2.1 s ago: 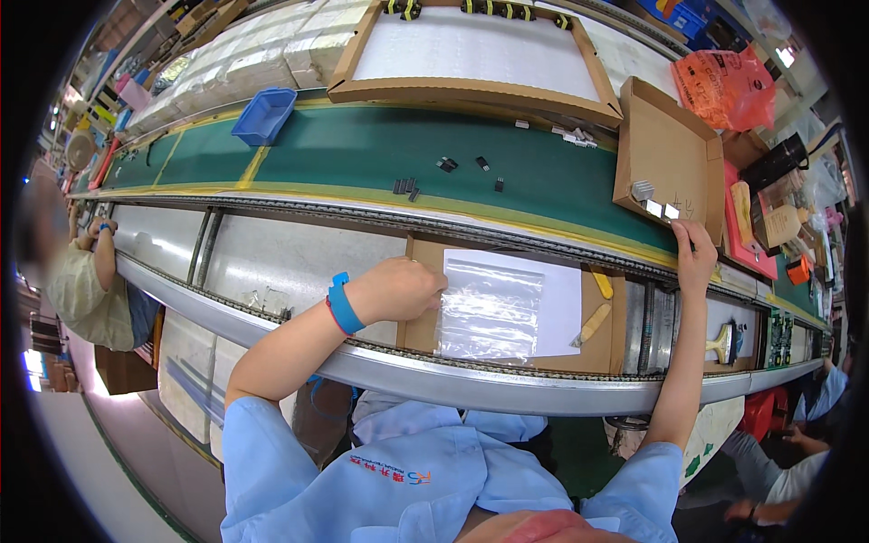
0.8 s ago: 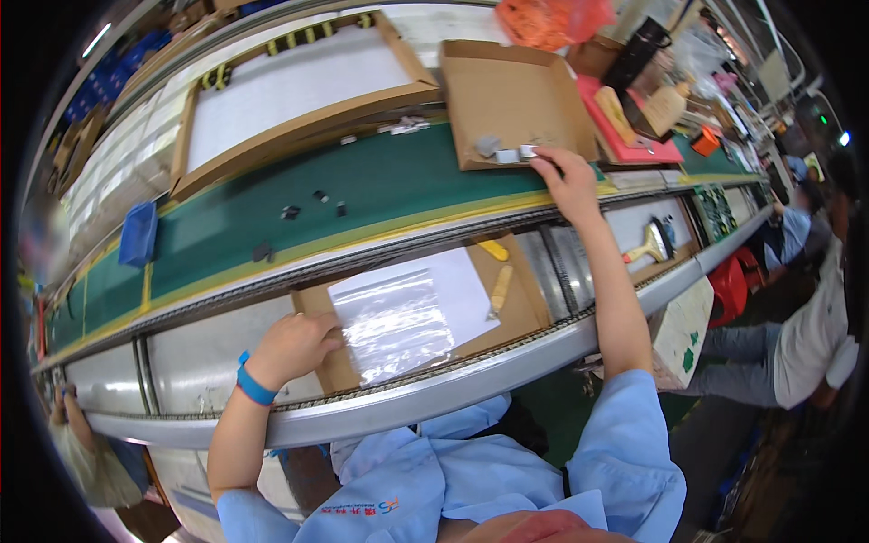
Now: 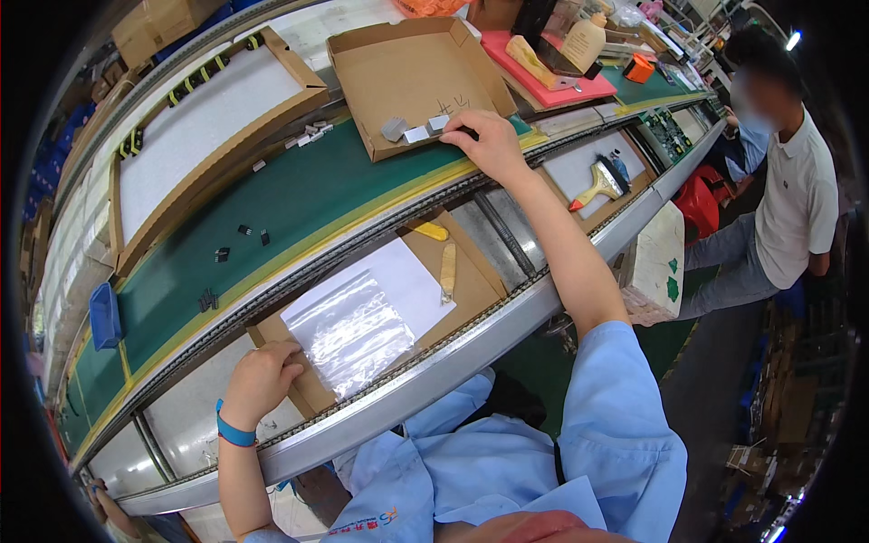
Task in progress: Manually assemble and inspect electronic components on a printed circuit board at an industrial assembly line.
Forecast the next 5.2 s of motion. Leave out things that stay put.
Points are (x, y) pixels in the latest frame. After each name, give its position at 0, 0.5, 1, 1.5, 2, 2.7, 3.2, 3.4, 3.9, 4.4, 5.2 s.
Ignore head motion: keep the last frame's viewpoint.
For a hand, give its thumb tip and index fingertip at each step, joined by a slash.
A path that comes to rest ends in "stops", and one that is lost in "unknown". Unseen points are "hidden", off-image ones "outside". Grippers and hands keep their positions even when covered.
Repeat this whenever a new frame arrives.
clear plastic zip bag: (353, 334) (356, 334) (355, 335) (357, 334) (359, 334) (363, 323) (366, 311) (363, 312) (366, 311) (365, 310) (366, 318)
left hand: (298, 370)/(297, 354) (301, 367)/(298, 353) (302, 368)/(294, 335) (307, 364)/(287, 301) (314, 369)/(300, 322) (323, 349)/(306, 298) (329, 343)/(319, 302) stops
right hand: (445, 137)/(451, 132) (450, 133)/(452, 127) (450, 134)/(449, 125) (449, 132)/(449, 127) (369, 266)/(330, 202) (373, 256)/(346, 189) (372, 232)/(350, 171) (378, 236)/(348, 178) (375, 243)/(345, 184) (389, 234)/(340, 198) (385, 232)/(341, 198)

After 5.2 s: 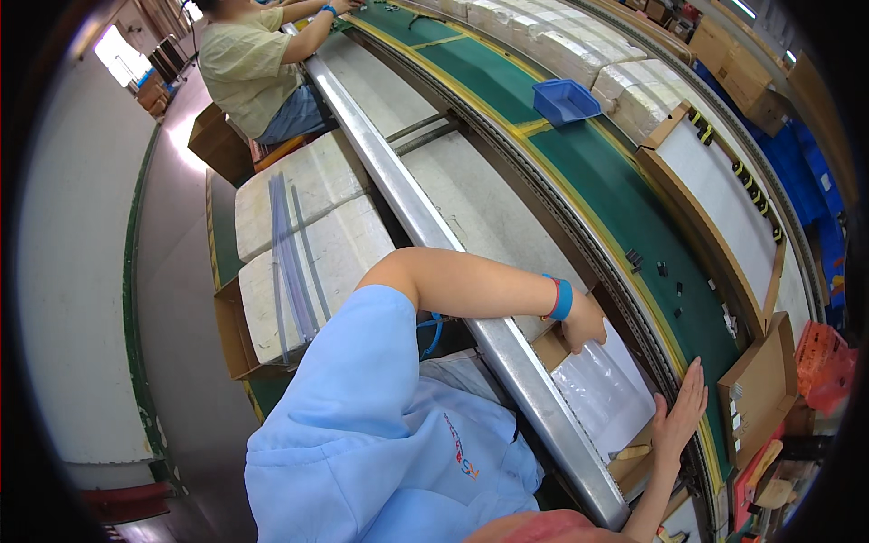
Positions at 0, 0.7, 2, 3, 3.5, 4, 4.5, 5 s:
clear plastic zip bag: (596, 388) (586, 374) (577, 386) (584, 378) (585, 372) (574, 382) (592, 371) (582, 375)
left hand: (573, 353)/(601, 343) (575, 332)/(604, 322) (562, 367)/(595, 349) (594, 353)/(588, 335) (354, 400)/(347, 431) (350, 419)/(355, 434) (380, 371)/(360, 377) (538, 302)/(546, 295)
right hand: (665, 398)/(697, 364) (655, 443)/(698, 423) (596, 380)/(602, 366) (587, 386)/(593, 374) (562, 402)/(572, 393) (545, 405)/(551, 404) (577, 402)/(584, 390) (580, 386)/(590, 369)

